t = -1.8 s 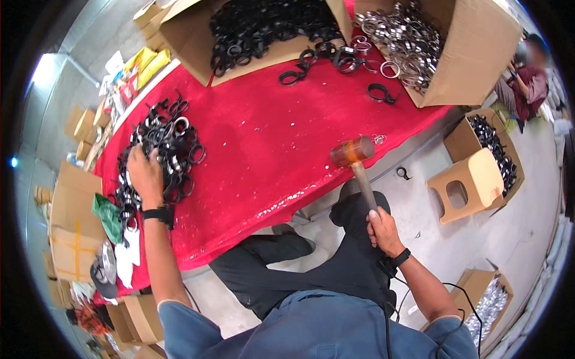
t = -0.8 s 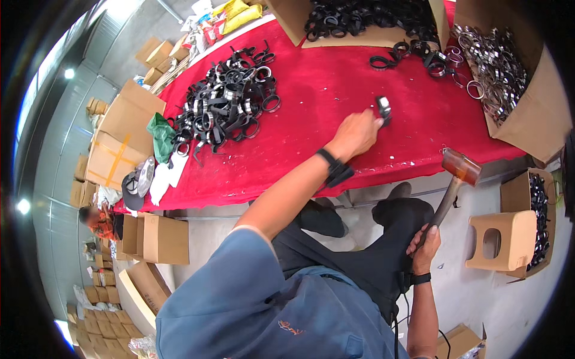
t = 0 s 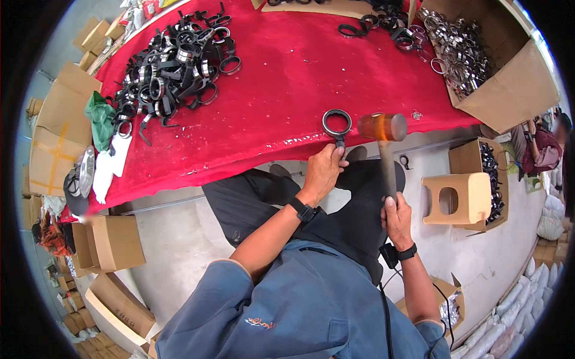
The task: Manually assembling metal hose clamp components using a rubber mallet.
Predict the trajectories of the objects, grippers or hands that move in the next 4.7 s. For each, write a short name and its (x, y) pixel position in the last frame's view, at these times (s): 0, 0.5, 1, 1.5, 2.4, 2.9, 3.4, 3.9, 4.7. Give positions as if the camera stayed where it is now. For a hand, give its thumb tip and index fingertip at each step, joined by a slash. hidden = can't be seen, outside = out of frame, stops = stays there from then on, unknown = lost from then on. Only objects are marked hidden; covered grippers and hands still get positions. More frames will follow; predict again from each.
amber rubber mallet: (384, 139) (385, 133) (343, 100) (372, 59) (402, 124) (390, 127) (391, 136) (397, 133) (401, 126)
black clamp with metal band: (337, 123) (341, 121) (345, 123) (344, 124) (273, 107) (155, 44) hidden hidden hidden
black clamp with metal band: (349, 31) (349, 31) (349, 31) (349, 31) (349, 31) (349, 31) (353, 32) (328, 36) (333, 105)
black clamp with metal band: (368, 22) (368, 22) (368, 22) (368, 22) (368, 22) (368, 22) (368, 22) (335, 28) (295, 49)
left hand: (341, 147)/(343, 154) (345, 145)/(344, 151) (348, 148)/(341, 156) (345, 151)/(338, 158) (239, 116)/(243, 98) (159, 40)/(152, 35) (358, 27)/(354, 17) (317, 34)/(317, 34) (327, 127)/(327, 126)
right hand: (389, 195)/(385, 204) (393, 186)/(398, 192) (395, 143)/(406, 155) (405, 126)/(408, 150) (404, 172)/(399, 185) (393, 173)/(390, 187) (393, 175)/(390, 191) (396, 176)/(392, 191) (395, 172)/(390, 185)

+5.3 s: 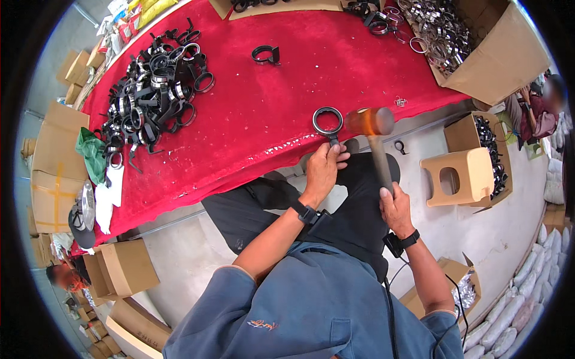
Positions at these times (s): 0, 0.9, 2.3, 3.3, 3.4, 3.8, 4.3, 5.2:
amber rubber mallet: (373, 134) (324, 111) (373, 114) (373, 114) (373, 114) (368, 133) (376, 110) (339, 85)
black clamp with metal band: (327, 121) (341, 121) (180, 66) hidden hidden hidden hidden hidden
black clamp with metal band: (263, 55) (263, 55) (263, 55) (314, 117) (318, 118) (326, 119) (331, 117) (337, 121)
left hand: (336, 144)/(342, 149) (343, 145)/(343, 153) (214, 61)/(203, 54) (330, 145)/(327, 145) (329, 148)/(325, 147) (336, 148)/(333, 149) (337, 147)/(333, 153) (335, 153)/(326, 158)
right hand: (383, 187)/(384, 198) (377, 148)/(395, 157) (384, 159)/(384, 173) (384, 163)/(385, 174) (385, 165)/(386, 176) (388, 190)/(387, 197) (389, 175)/(391, 183) (385, 131)/(392, 155)

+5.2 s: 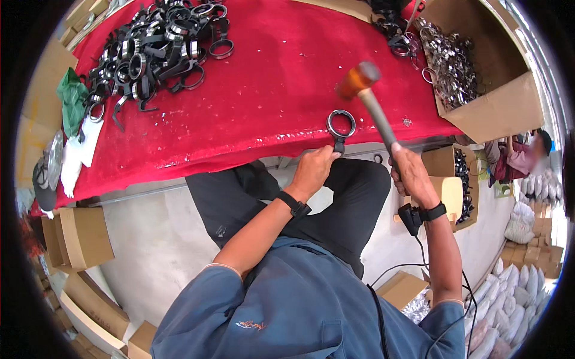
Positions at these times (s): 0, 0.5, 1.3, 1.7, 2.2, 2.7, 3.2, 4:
amber rubber mallet: (364, 92) (420, 117) (387, 132) (394, 145) (403, 146) (385, 134) (429, 100) (360, 139)
black clamp with metal band: (341, 124) (313, 100) (210, 9) stops
black clamp with metal band: (400, 47) (400, 47) (400, 47) (405, 50) (374, 70) (313, 61) (306, 68) (322, 124)
silver metal ring: hidden hidden hidden (419, 66) (368, 106) (328, 120) (417, 98) (433, 117)
left hand: (338, 154)/(328, 157) (316, 141)/(302, 146) (322, 54)/(309, 55) (395, 58)/(390, 49) (357, 66)/(362, 64) (313, 63)/(298, 59) (306, 87)/(293, 77) (328, 148)/(327, 155)
right hand: (396, 145)/(394, 167) (416, 173)/(402, 185) (384, 177)/(372, 188) (390, 184)/(374, 192) (393, 185)/(377, 193) (383, 180)/(370, 189) (414, 143)/(404, 157) (368, 191)/(364, 204)

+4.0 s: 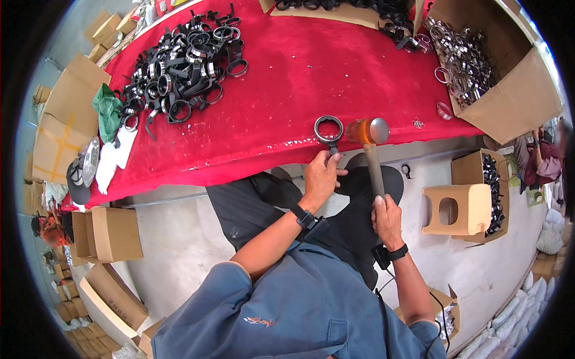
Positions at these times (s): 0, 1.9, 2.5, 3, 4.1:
amber rubber mallet: (369, 143) (411, 122) (377, 125) (382, 127) (392, 142)
black clamp with metal band: (328, 129) (323, 120) (316, 138) (326, 136) (203, 55)
left hand: (338, 153)/(338, 160) (315, 160)/(315, 158) (305, 153)/(311, 167) (292, 156)/(305, 175) (200, 77)/(197, 86)
right hand: (379, 195)/(377, 208) (413, 176)/(402, 191) (388, 183)/(379, 198) (389, 187)/(378, 200) (394, 194)/(384, 207)

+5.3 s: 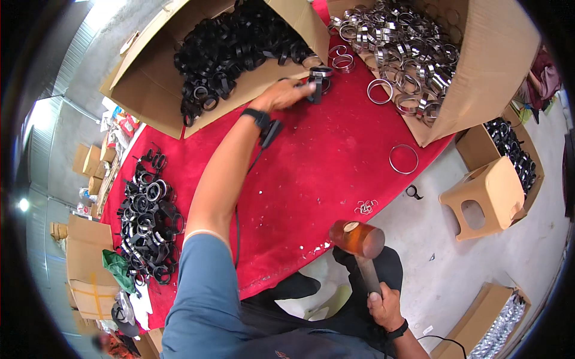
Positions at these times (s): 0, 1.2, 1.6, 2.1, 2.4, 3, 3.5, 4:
amber rubber mallet: (361, 251) (352, 235) (350, 235) (353, 233) (347, 231) (347, 240) (316, 264) (291, 253)
black clamp with metal band: (313, 88) (226, 196) (184, 186) (219, 218) (211, 227) (247, 257) (276, 246) (279, 246)
black clamp with metal band: (292, 83) (218, 225) (198, 187) (196, 199) stops
left hand: (312, 95)/(302, 84) (209, 211)/(213, 213) (179, 188)/(182, 187) (188, 201)/(193, 209) (228, 234)/(233, 251) (267, 284)/(273, 278) (285, 280)/(293, 279) (284, 282)/(290, 285)
right hand: (369, 293)/(373, 297) (370, 285)/(369, 291) (365, 284)/(367, 291) (370, 281)/(371, 289) (365, 281)/(366, 288) (366, 289)/(368, 293) (350, 315)/(360, 311) (335, 315)/(353, 308)

